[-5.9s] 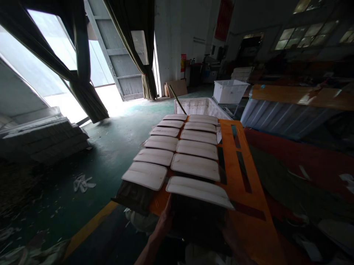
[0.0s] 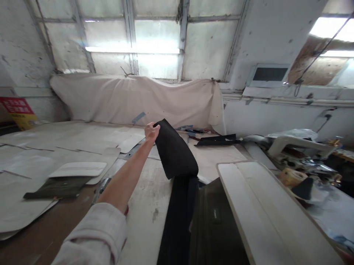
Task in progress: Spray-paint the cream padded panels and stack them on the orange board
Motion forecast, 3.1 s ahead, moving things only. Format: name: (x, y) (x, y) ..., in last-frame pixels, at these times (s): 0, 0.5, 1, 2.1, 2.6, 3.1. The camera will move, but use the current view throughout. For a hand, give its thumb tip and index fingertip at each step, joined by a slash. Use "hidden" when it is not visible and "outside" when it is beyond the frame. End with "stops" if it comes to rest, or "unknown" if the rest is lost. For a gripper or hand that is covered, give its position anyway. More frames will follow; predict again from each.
cream padded panel with olive fabric: hidden (198, 206) (195, 211) (198, 213) (197, 210) (200, 216)
black masking sheet: (175, 152) (181, 134) (182, 143) (181, 147) (177, 147) (180, 175)
left hand: (160, 126)/(160, 127) (171, 117)/(170, 116) (170, 119)/(168, 119) (170, 125)/(169, 124) (164, 125)/(164, 124) (169, 172)/(169, 171)

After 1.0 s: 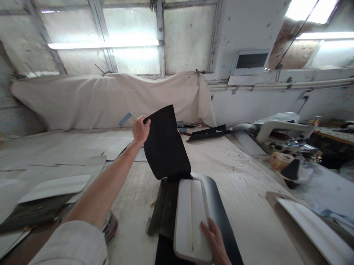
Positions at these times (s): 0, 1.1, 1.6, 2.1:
black masking sheet: (166, 145) (167, 149) (162, 150) (164, 186)
left hand: (149, 121)/(148, 120) (151, 126)/(150, 125) (145, 127)/(145, 127) (150, 185)/(151, 183)
right hand: (206, 223)/(205, 221) (203, 216)/(205, 206) (196, 212)/(193, 212) (203, 214)/(205, 220)

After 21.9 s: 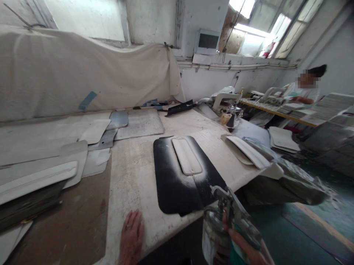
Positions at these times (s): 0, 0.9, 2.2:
metal paint spray gun: (227, 225) (218, 205) (219, 203)
right hand: (230, 226)/(228, 220) (218, 203)/(219, 206) (219, 200)/(219, 201)

